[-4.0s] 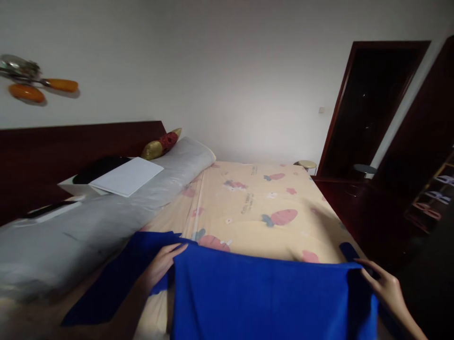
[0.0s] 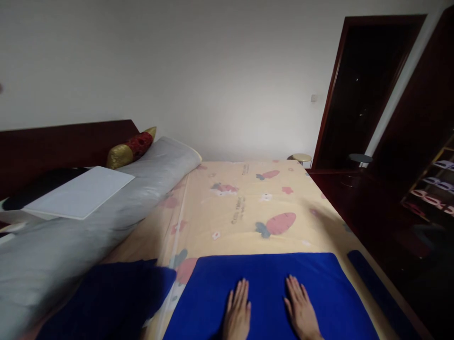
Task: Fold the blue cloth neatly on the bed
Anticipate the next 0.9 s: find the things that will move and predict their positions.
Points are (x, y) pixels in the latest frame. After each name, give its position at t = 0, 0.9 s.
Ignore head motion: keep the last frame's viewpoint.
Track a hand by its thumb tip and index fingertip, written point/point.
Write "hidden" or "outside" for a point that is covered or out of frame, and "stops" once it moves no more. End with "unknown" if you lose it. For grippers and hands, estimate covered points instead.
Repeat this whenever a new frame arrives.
left hand: (244, 304)/(247, 283) (202, 269)/(197, 256)
right hand: (287, 301)/(288, 280) (331, 273)/(335, 260)

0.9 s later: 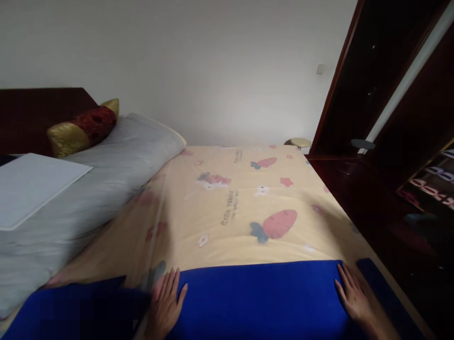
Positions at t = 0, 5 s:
blue cloth: (261, 304) outside
left hand: (184, 288)/(178, 270) (190, 311)/(196, 288)
right hand: (337, 283)/(340, 266) outside/(356, 320)

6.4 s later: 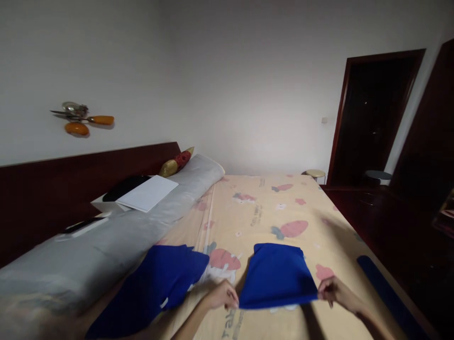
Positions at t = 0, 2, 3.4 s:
left hand: (239, 305)/(237, 304) (273, 289)/(277, 272) (255, 253)/(256, 251)
right hand: (320, 295)/(319, 300) (277, 292)/(275, 281) (293, 264)/(297, 255)

